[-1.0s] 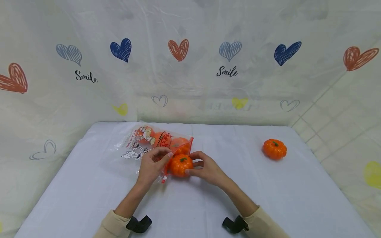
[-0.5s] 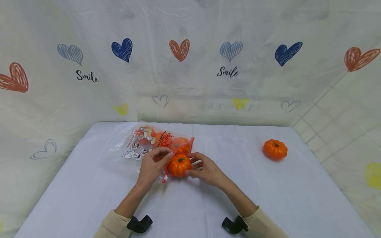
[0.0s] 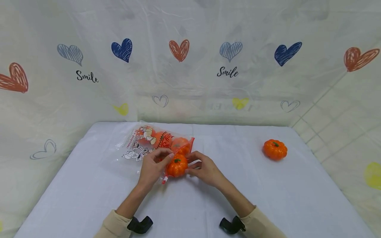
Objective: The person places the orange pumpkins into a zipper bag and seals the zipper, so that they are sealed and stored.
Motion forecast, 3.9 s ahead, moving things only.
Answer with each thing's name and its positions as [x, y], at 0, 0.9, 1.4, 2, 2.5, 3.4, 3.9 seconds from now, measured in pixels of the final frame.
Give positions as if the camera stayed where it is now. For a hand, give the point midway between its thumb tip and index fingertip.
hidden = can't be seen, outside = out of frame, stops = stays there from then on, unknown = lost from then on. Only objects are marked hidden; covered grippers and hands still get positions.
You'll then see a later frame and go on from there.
right hand: [190, 165] [188, 166] [202, 158] [227, 146] [243, 142] [266, 137] [276, 136]

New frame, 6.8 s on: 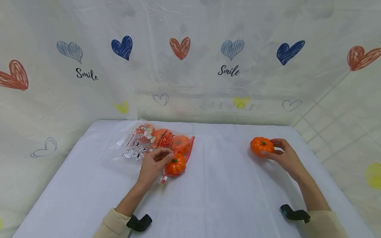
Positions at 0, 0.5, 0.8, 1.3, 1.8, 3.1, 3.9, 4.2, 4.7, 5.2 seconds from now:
small orange pumpkin: [176, 165] [176, 165] [176, 165] [176, 165] [176, 165] [176, 165] [172, 167] [170, 166] [168, 166] [165, 166]
small orange pumpkin: [262, 147] [248, 147] [243, 148] [232, 154] [220, 154] [197, 167] [190, 168] [188, 168] [184, 169] [181, 168]
right hand: [272, 146] [258, 146] [252, 147] [241, 153] [229, 154] [206, 165] [201, 167] [199, 167] [196, 167] [193, 166]

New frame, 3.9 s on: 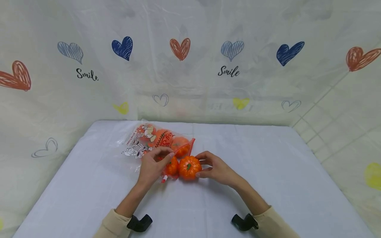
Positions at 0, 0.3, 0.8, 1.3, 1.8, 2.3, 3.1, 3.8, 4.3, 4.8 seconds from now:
small orange pumpkin: [171, 167] [170, 166] [167, 166] [165, 166] [160, 164] [159, 164] [147, 157] [149, 152] [148, 152] [145, 155]
small orange pumpkin: [189, 168] [188, 168] [184, 169] [181, 167] [180, 168] [179, 169] [173, 168] [174, 159] [173, 158] [170, 159]
left hand: [178, 153] [178, 153] [179, 153] [179, 155] [174, 163] [169, 174] [170, 167] [173, 159] [174, 158] [175, 161]
right hand: [200, 167] [199, 167] [195, 167] [192, 166] [191, 166] [191, 167] [186, 168] [187, 161] stops

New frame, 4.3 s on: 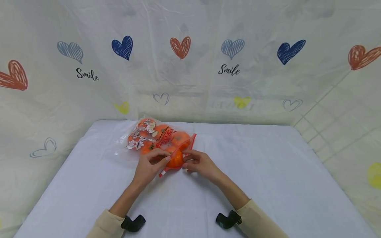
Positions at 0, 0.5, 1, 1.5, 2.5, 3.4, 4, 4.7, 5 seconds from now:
clear printed zipper bag: [158, 141] [158, 143] [157, 144] [157, 144] [157, 144] [160, 142] [166, 140] [169, 141] [171, 142]
left hand: [175, 157] [176, 161] [173, 167] [168, 176] [166, 176] [153, 160] [151, 159] [157, 159] [164, 159]
right hand: [187, 159] [185, 161] [194, 155] [203, 144] [199, 140] [202, 139] [211, 138] [215, 137] [216, 139]

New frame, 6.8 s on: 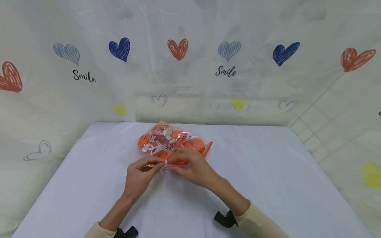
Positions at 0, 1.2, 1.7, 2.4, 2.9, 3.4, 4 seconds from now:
right hand: [173, 168] [176, 164] [186, 161] [189, 160] [187, 163] [190, 161] [196, 157]

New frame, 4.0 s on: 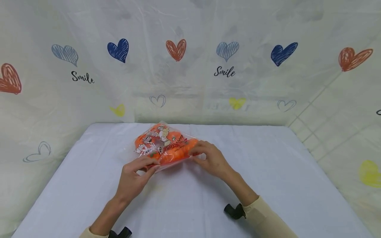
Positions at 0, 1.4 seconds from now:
right hand: [195, 157] [211, 145]

